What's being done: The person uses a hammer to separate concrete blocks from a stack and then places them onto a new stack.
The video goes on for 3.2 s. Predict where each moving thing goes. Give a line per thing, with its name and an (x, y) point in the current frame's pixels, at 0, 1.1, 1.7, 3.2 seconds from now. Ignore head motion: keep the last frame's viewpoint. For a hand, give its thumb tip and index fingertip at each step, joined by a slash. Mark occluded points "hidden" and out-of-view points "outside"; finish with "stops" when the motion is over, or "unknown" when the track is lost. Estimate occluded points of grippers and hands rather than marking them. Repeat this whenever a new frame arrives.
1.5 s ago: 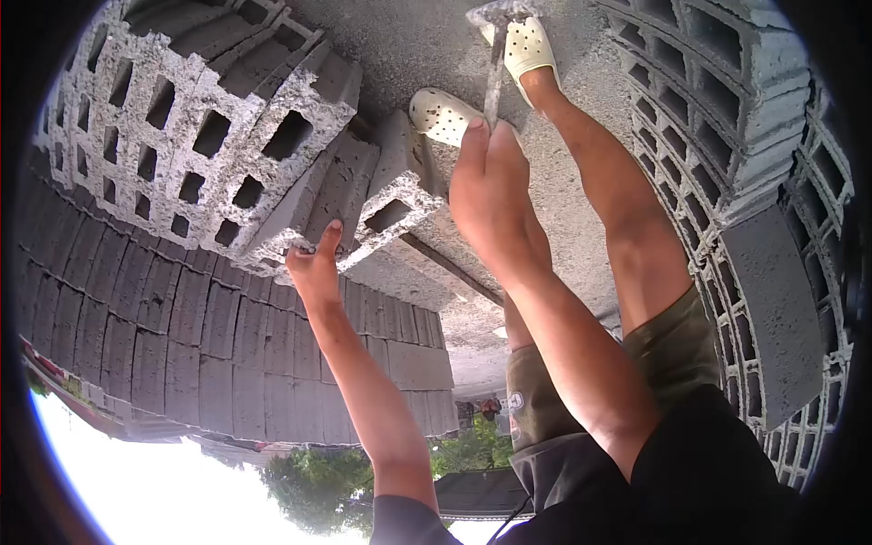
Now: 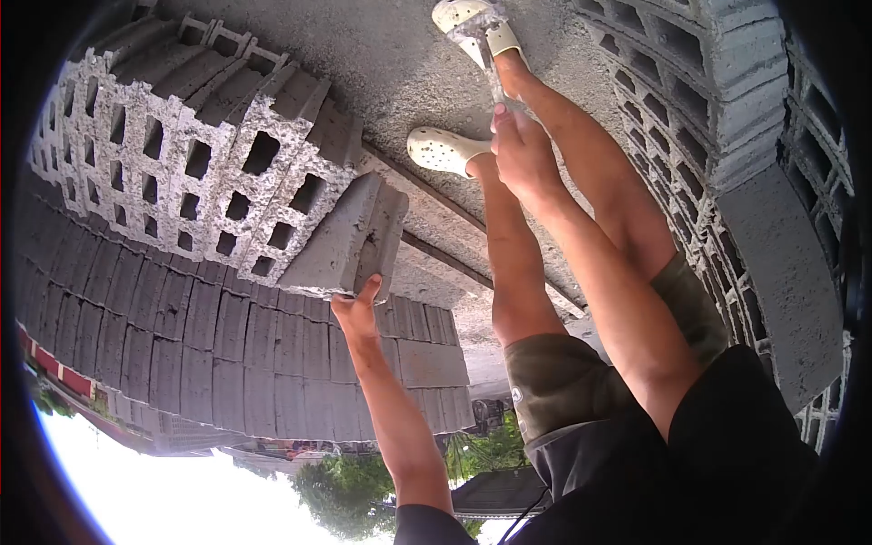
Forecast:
metal hammer: (489, 68) (522, 108) (502, 86) (688, 38)
gray hollow concrete block: (349, 241) (345, 255) (347, 253) (324, 260)
left hand: (376, 273)/(361, 264) (369, 301)/(353, 288) (377, 304)/(362, 288) (416, 257)/(395, 256)
right hand: (497, 107)/(493, 137) (515, 164)/(504, 183) (495, 144)/(489, 168) (737, 173)/(725, 178)

